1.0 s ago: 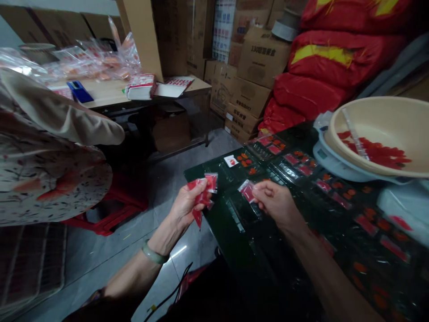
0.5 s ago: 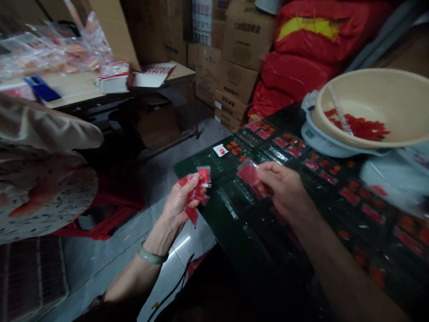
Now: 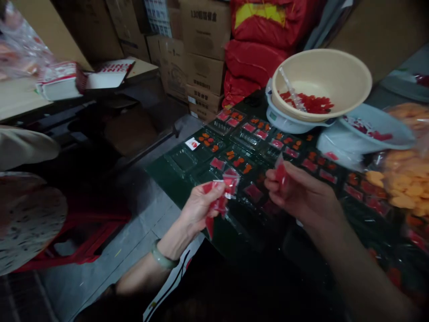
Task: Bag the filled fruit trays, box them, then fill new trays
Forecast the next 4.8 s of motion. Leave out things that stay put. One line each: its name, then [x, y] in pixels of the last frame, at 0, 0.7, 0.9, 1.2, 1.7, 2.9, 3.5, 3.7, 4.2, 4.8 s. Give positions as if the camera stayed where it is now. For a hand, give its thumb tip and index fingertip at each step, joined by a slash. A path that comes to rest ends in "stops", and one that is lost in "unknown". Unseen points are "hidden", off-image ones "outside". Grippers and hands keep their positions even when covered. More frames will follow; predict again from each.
bunch of red sauce sachets: [217, 199] [221, 198] [215, 198] [194, 189] [203, 189] [172, 193] [198, 207] [226, 220] [253, 242] [247, 229]
red sauce sachet: [282, 174] [259, 193] hidden hidden hidden hidden [284, 195] stops
red sauce sachet with white label side: [231, 183] [233, 174] [231, 174] [209, 172] [220, 146] [198, 152] [205, 154] stops
left hand: [224, 185]/[225, 194] [226, 178]/[230, 179] [218, 176]/[226, 177] [199, 171]/[202, 172] [202, 167]/[208, 165] [169, 173]/[173, 170] [200, 184]/[207, 182] [232, 197]/[238, 196] [267, 216]/[266, 224] [258, 215]/[259, 208]
right hand: [284, 169]/[282, 171] [239, 191]/[245, 198] [233, 185]/[239, 198] [215, 181]/[227, 189] [221, 153]/[229, 159] [210, 153]/[194, 146] [280, 202]/[282, 195] [266, 221]/[280, 213] [287, 221]/[281, 223] [289, 200]/[277, 185]

